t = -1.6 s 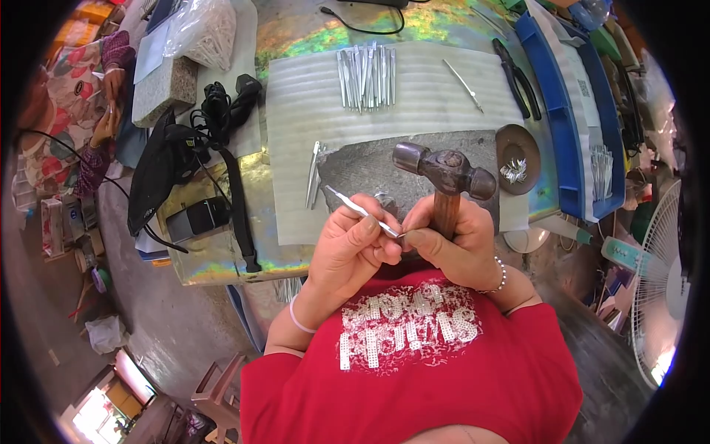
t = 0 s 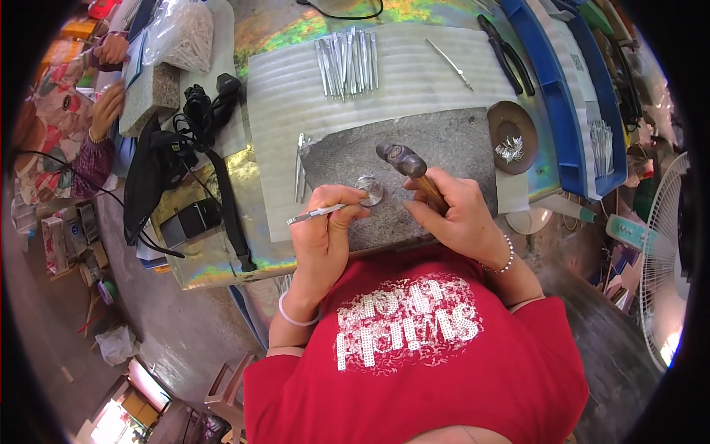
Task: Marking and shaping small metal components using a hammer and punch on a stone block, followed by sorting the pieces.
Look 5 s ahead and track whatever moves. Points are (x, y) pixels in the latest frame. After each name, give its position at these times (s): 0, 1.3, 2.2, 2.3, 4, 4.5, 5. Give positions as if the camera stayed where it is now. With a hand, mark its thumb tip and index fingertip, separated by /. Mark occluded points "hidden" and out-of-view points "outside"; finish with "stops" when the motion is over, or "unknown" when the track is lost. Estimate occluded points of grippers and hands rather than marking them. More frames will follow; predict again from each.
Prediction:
ball-peen hammer with wooden handle: (419, 178) (417, 180) (370, 266) (368, 267) hidden (458, 178) (432, 162)
slim silver metal compass leg: (323, 212) (320, 203) (377, 213) (377, 213) (386, 204) (292, 197) (300, 181)
left hand: (353, 203)/(356, 200) (349, 199)/(351, 196) (380, 229)/(378, 203) (379, 227)/(378, 205) (370, 208)/(378, 201) (333, 208)/(344, 206) (324, 194)/(332, 176)
right hand: (412, 207)/(416, 187) (411, 207)/(414, 186) (376, 259)/(372, 243) (376, 259)/(373, 244) (509, 346)/(523, 321) (480, 204)/(472, 159) (462, 168)/(456, 133)

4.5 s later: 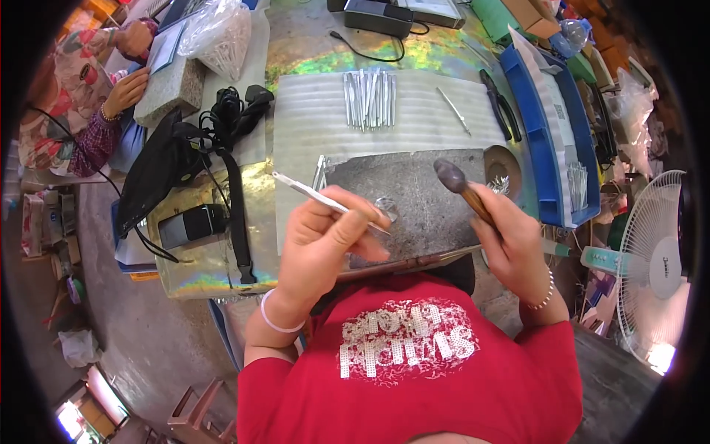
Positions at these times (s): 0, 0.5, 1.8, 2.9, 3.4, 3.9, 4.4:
ball-peen hammer with wooden handle: (469, 195) (438, 190) stops
slim silver metal compass leg: (328, 202) (336, 189) (404, 221) (409, 222) (401, 235) (420, 248) (442, 251)
silver compass leg with screw: (454, 111) (454, 111) (413, 219) (418, 224) (409, 237) (427, 250) (444, 254)
left hand: (366, 215)/(373, 215) (359, 202)/(364, 189) (394, 240)/(396, 226) (407, 243)/(400, 241) (412, 222)/(401, 221) (442, 235)/(420, 238) (456, 234)/(439, 241)
right hand: (480, 221)/(477, 183) (461, 197)/(458, 167) (409, 225)/(405, 211) (411, 229)/(413, 225) (407, 185)/(414, 198) (435, 198)/(438, 212) (450, 199)/(453, 215)

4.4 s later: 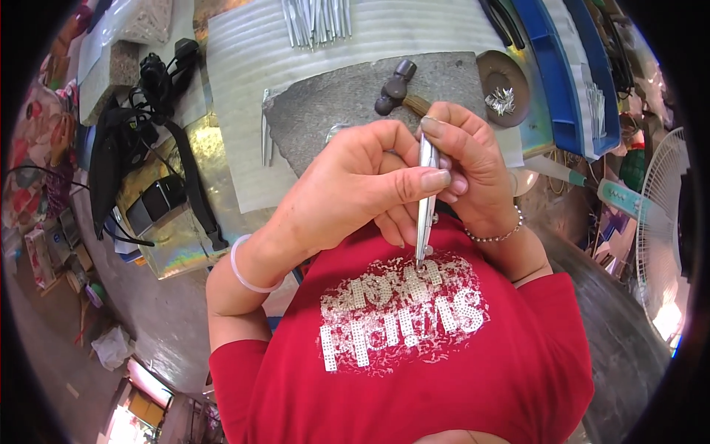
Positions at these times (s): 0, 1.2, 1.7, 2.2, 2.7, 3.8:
ball-peen hammer with wooden handle: (414, 103) (414, 103) (414, 103) (424, 105) (435, 120) (417, 224)
slim silver metal compass leg: (425, 194) (321, 167) (298, 168) (296, 147) (292, 145) (364, 162)
silver compass leg with screw: (432, 195) (445, 112) (429, 12) (422, 5) stops
left hand: (443, 171)/(421, 179) (334, 177)/(314, 156) (318, 171)/(308, 164) (329, 151)/(329, 142) (327, 145)/(328, 141) (350, 161)/(354, 154)
right hand: (432, 119)/(440, 142) (449, 31)/(438, 52) outside (453, 144)/(446, 104) (451, 153)/(445, 124) (470, 236)/(454, 200)

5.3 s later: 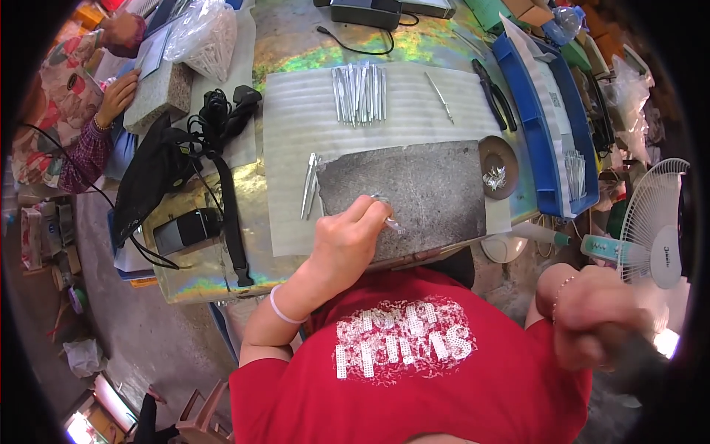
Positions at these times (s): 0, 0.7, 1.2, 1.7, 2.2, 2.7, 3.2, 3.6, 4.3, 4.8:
ball-peen hammer with wooden handle: (627, 355) (429, 171) stops
slim silver metal compass leg: (389, 222) (316, 174) (338, 171) (371, 190) (400, 218) (407, 218) (401, 226) (416, 247) (431, 249) (439, 249)
silver compass leg with screw: (440, 98) (440, 98) (440, 100) (432, 192) (409, 217) (415, 218) (407, 227) (421, 248) (436, 251) (443, 251)
left hand: (377, 220)/(385, 217) (343, 187)/(355, 186) (342, 168)/(356, 160) (375, 204)/(384, 180) (393, 240)/(388, 223) (400, 244)/(394, 234) (403, 196)/(404, 199) (423, 219)/(417, 224) (439, 223)/(427, 230) (455, 228)/(437, 229)
right hand: (526, 308)/(533, 289) (447, 193)/(444, 164) (437, 86)/(436, 74) (429, 194)/(423, 186) (402, 223)/(403, 209) (405, 225)/(408, 216) (407, 168)/(414, 184) (427, 189)/(427, 204) (446, 194)/(446, 209) (469, 197)/(461, 207)

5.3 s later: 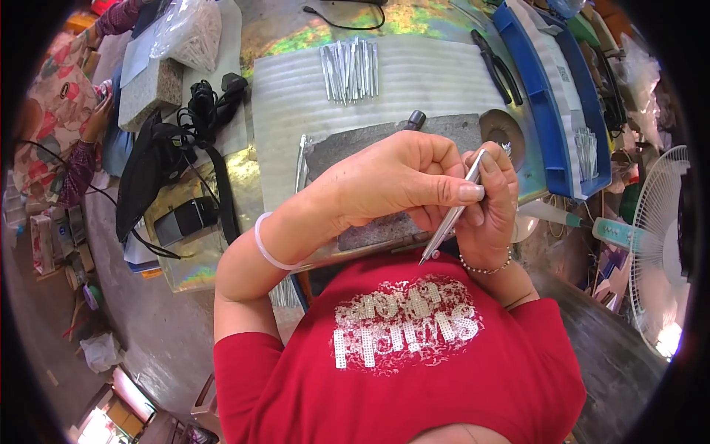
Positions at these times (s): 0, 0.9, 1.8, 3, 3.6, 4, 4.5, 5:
slim silver metal compass leg: (453, 208) (418, 234) (405, 222) (496, 232) (488, 220) (455, 239) (373, 275) (352, 251)
silver compass leg with screw: (457, 211) (423, 238) (412, 224) (494, 236) (488, 224) (456, 242) (383, 273) (413, 185)
left hand: (480, 190)/(457, 190) (441, 219)/(418, 217) (425, 202)/(404, 204) (524, 224)/(497, 215) (514, 207)/(490, 204) (480, 233)/(453, 222) (391, 263)/(363, 258) (368, 217)/(347, 219)
right hand: (488, 152)/(477, 165) (447, 175)/(441, 191) (438, 166)/(430, 181) (527, 186)/(517, 193) (518, 177)/(508, 185) (489, 191)/(477, 197) (393, 210)/(387, 222) (427, 113)/(424, 130)

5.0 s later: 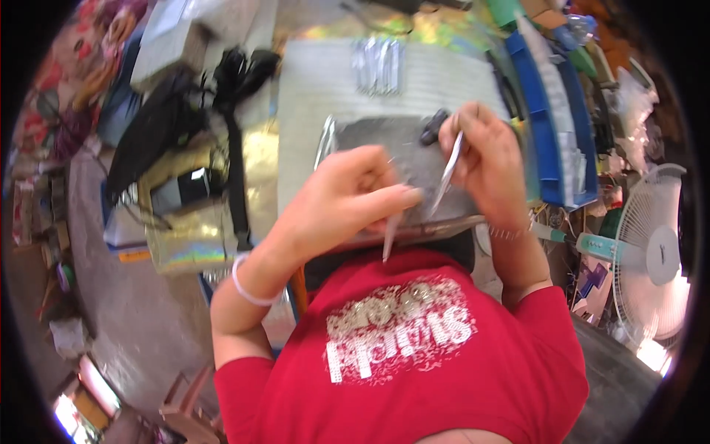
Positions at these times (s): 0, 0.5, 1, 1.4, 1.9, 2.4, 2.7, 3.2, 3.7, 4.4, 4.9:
ball-peen hammer with wooden handle: (435, 129) (435, 129) (435, 129) (435, 129) (435, 129) (435, 129) (435, 129) (435, 129) (435, 129) (435, 129) (458, 157)
slim silver metal compass leg: (392, 228) (362, 182) (415, 251) (404, 223) (403, 187) (403, 182) (406, 195) (401, 197) (431, 45) hidden hidden
silver compass leg with screw: (447, 174) (487, 86) stops
left hand: (413, 194)/(389, 196) (339, 172)/(340, 168) (414, 262)/(405, 254) (404, 237)/(395, 231) (406, 208)/(395, 204) (411, 202)/(401, 190) (406, 206)/(407, 187) (402, 203)/(407, 191) (326, 184)/(322, 159) unknown
right hand: (469, 112)/(463, 127) (447, 132)/(440, 97) (419, 228)/(414, 225) (400, 201)/(399, 197) (402, 170)/(395, 169) (404, 160)/(393, 163) (400, 163)/(393, 167) (394, 168)/(394, 172) (434, 63)/(433, 53) (478, 122)/(475, 102) (472, 181)/(469, 152)

